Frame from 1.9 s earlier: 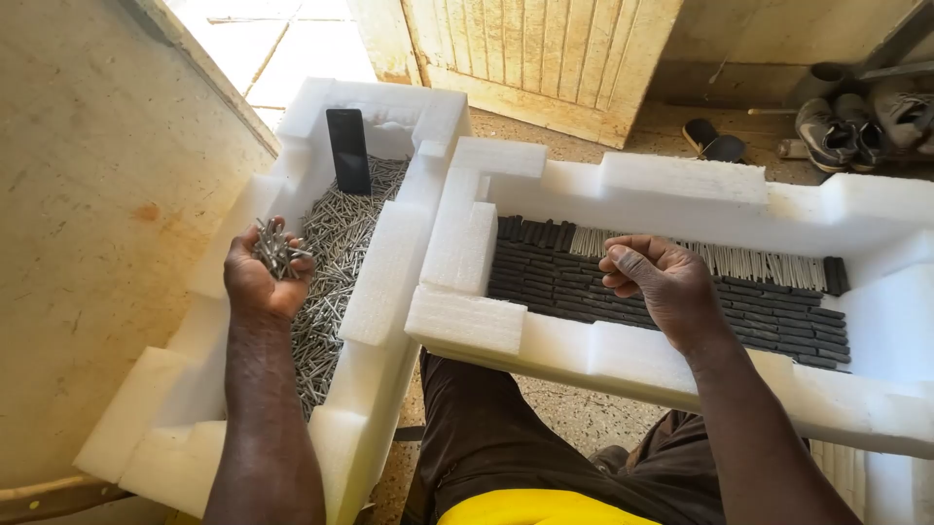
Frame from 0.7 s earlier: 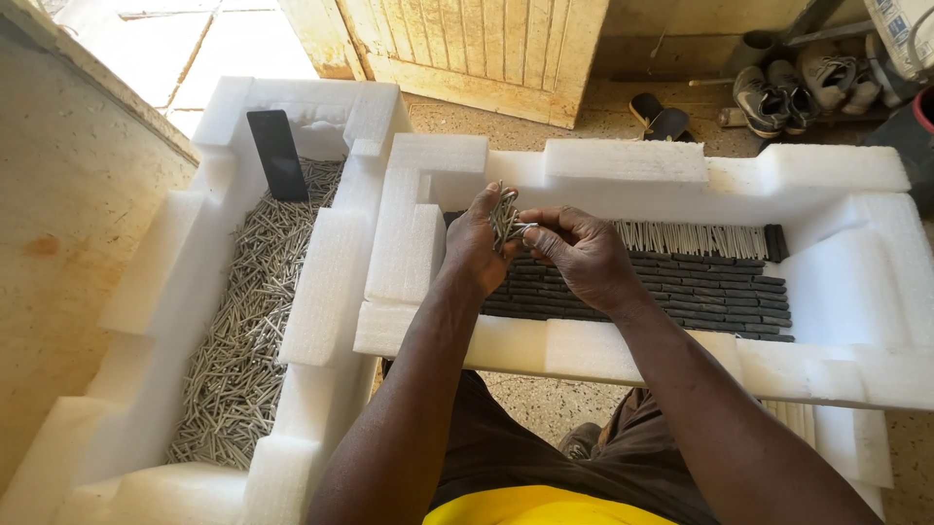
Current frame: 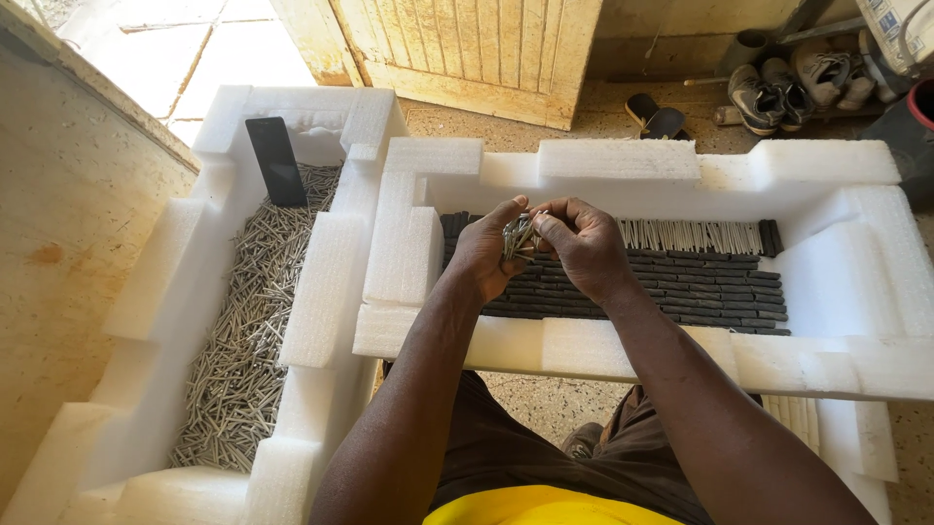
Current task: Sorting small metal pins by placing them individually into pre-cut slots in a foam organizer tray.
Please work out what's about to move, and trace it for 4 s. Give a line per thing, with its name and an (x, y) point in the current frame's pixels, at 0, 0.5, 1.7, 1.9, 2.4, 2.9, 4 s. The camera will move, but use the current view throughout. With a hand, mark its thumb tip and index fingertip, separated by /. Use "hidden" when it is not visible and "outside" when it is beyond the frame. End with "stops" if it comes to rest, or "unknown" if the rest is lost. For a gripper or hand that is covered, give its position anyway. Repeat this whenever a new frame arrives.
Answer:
bunch of small metal pins: (517, 236) (490, 216) (470, 205) (467, 205) (467, 207) (467, 207) (484, 216)
small metal pin: (536, 216) (560, 213) hidden hidden hidden hidden hidden
left hand: (523, 200)/(529, 211) (503, 181)/(497, 195) (479, 177)/(479, 183) (478, 177)/(478, 185) (479, 178)/(477, 186) (479, 177)/(477, 185) (472, 184)/(489, 191)
right hand: (540, 218)/(535, 215) (574, 205)/(570, 203) (526, 217)/(530, 233) (535, 219)/(539, 235) (525, 227)/(542, 233) (522, 235)/(532, 233) (493, 241)/(495, 215)

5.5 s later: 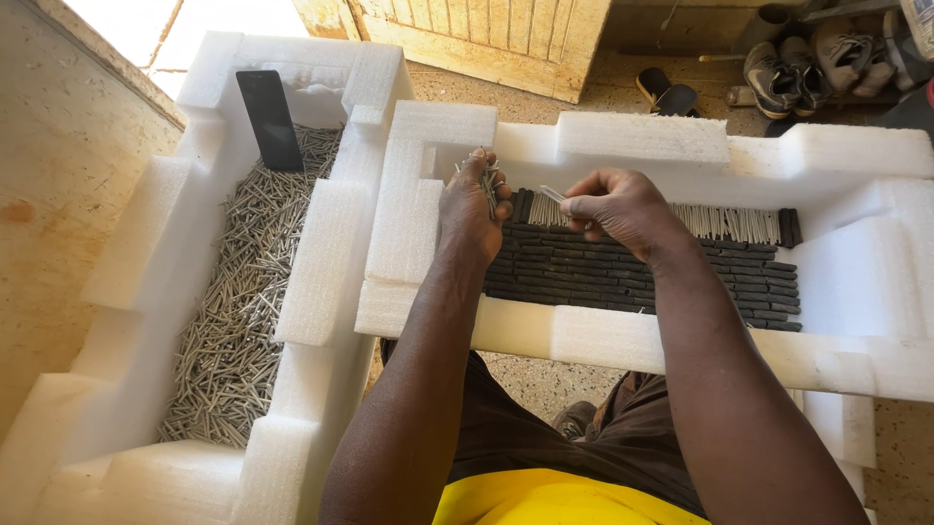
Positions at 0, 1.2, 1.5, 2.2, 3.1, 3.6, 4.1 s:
bunch of small metal pins: (487, 182) (491, 177) (496, 181) (496, 183) (525, 200) stops
small metal pin: (552, 194) (567, 206) hidden hidden hidden hidden hidden
left hand: (481, 152)/(491, 158) (491, 153)/(499, 160) (494, 155)/(503, 163) (497, 156)/(502, 164) (524, 167)/(543, 179) (539, 176)/(546, 184) (537, 174)/(541, 184)
right hand: (568, 208)/(571, 201) (572, 210)/(573, 205) (569, 206)/(570, 200) (566, 217)/(557, 207) (539, 185)/(540, 182) (571, 163)/(564, 172) (564, 168)/(563, 168)

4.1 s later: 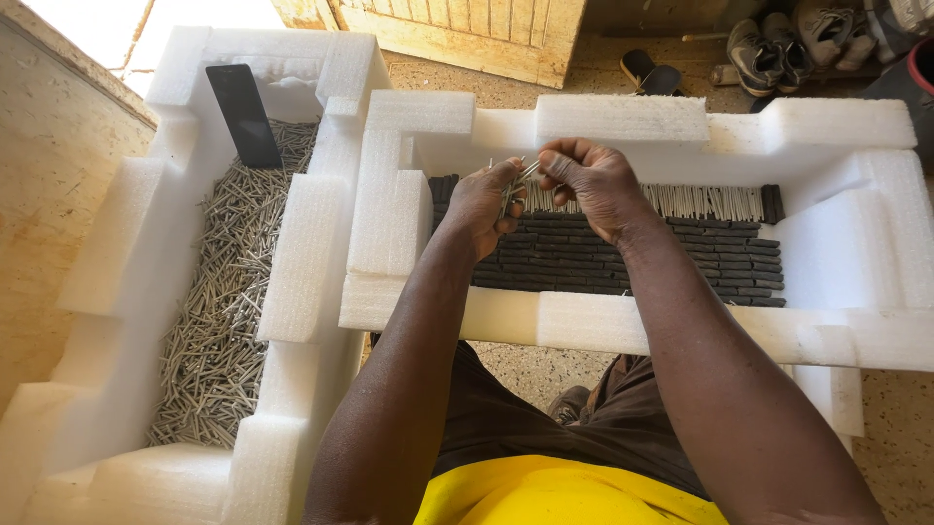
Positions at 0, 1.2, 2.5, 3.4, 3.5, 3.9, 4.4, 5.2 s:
small metal pin: hidden hidden (526, 172) (539, 175) (541, 172) (573, 158) (578, 182) hidden
right hand: (544, 153)/(543, 154) (550, 182)/(568, 184) (542, 163)/(537, 162) (548, 162)/(547, 157) (545, 167)/(544, 158) (588, 151)/(585, 146) (573, 191)/(570, 171) (575, 187)/(575, 178)

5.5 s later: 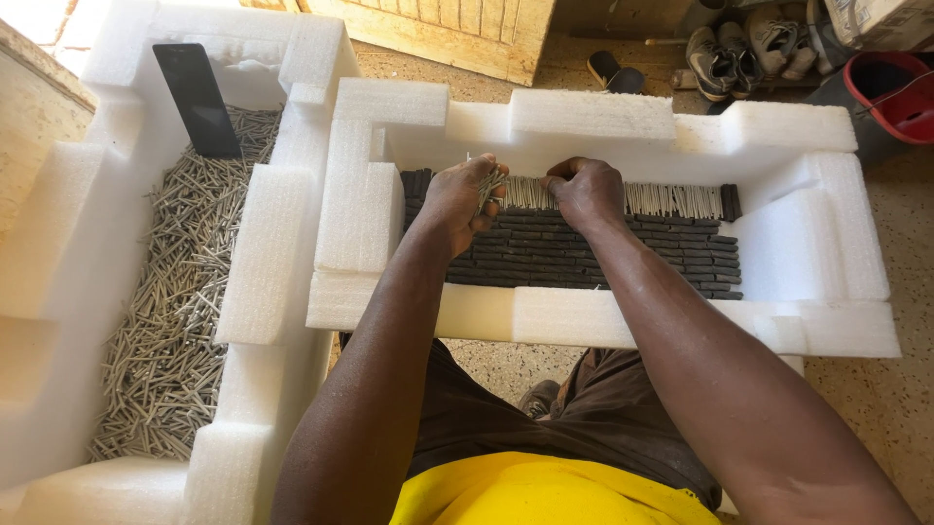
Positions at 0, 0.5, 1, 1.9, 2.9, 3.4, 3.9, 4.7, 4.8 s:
bunch of small metal pins: (487, 185) (489, 186) (494, 198) (505, 193) (493, 176) stops
small metal pin: hidden hidden hidden (525, 166) (545, 184) (553, 191) hidden hidden hidden
left hand: (491, 160)/(503, 171) (490, 159)/(505, 172) (500, 165)/(511, 178) (518, 152)/(527, 181) (498, 139)/(507, 168) (493, 139)/(504, 167) stops
right hand: (545, 179)/(548, 172) (518, 171)/(514, 171) (515, 181)/(512, 175) (534, 154)/(533, 146) (530, 206)/(536, 215) (565, 196)/(569, 196) (546, 190)/(549, 187) (540, 201)/(530, 197) (540, 202)/(533, 197)

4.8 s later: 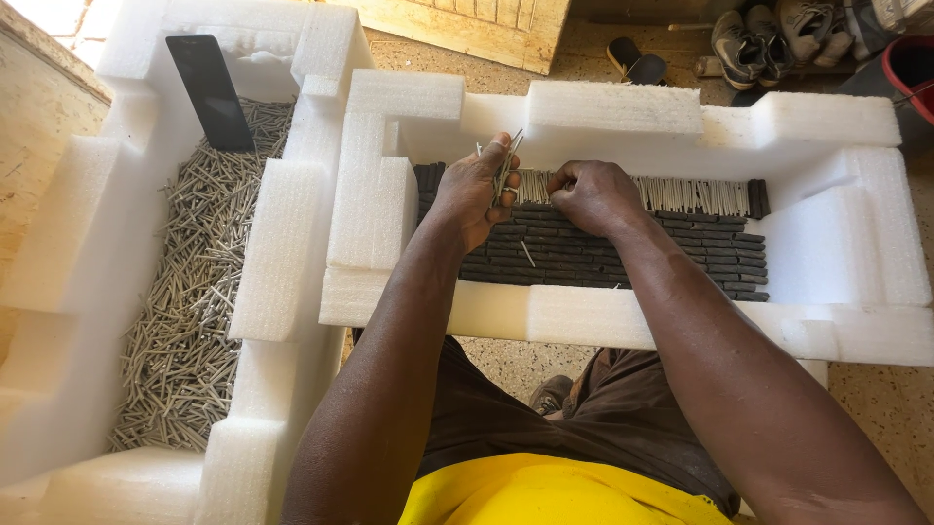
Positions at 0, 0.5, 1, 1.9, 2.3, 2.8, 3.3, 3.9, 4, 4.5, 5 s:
bunch of small metal pins: (502, 172) (500, 169) (502, 170) (504, 171) (513, 181) (526, 195) (527, 197) (524, 193) (520, 191) (521, 196) (525, 199)
small metal pin: hidden hidden hidden hidden hidden (547, 174) (560, 171) (565, 164) (560, 171) (582, 170) (562, 186)
left hand: (506, 133)/(516, 162) (502, 132)/(513, 161) (504, 132)/(513, 161) (507, 136)/(516, 164) (519, 145)/(526, 173) (538, 159)/(541, 189) (542, 163)/(544, 192) (542, 158)/(542, 182) (540, 154)/(537, 180) (544, 163)/(539, 193) (546, 167)/(543, 197)
right hand: (558, 197)/(550, 192) (538, 198)/(539, 193) (520, 255)/(532, 255) (576, 186)/(592, 190) (567, 163)/(565, 164) (563, 164)/(556, 160) (584, 163)/(580, 151) (583, 165)/(582, 154) (577, 181)/(577, 172) (590, 182)/(589, 176) (565, 191)/(558, 177)

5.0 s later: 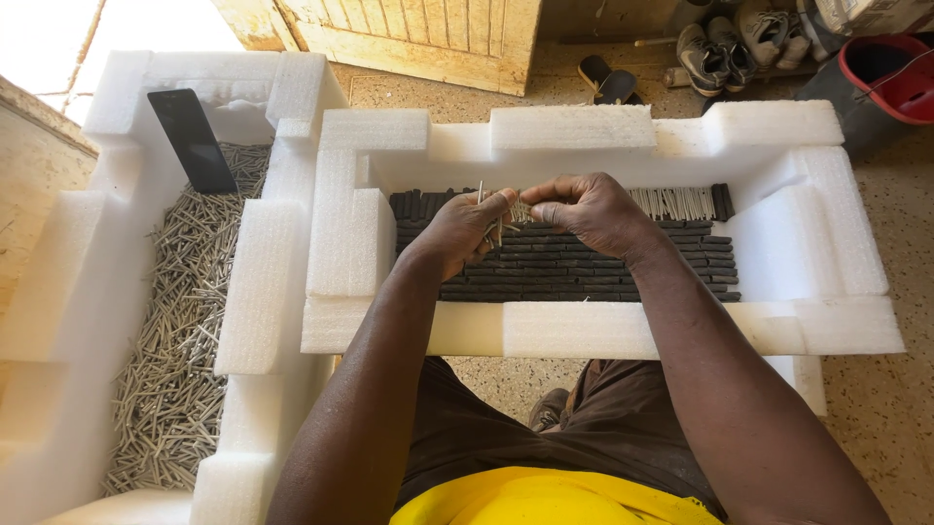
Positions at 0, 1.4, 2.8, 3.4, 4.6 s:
small metal pin: (527, 206) (727, 178) (738, 179) hidden hidden
right hand: (530, 211)/(523, 198) (745, 202)/(725, 170) (742, 186)/(728, 156) (735, 218)/(747, 206) (732, 211)/(719, 216)

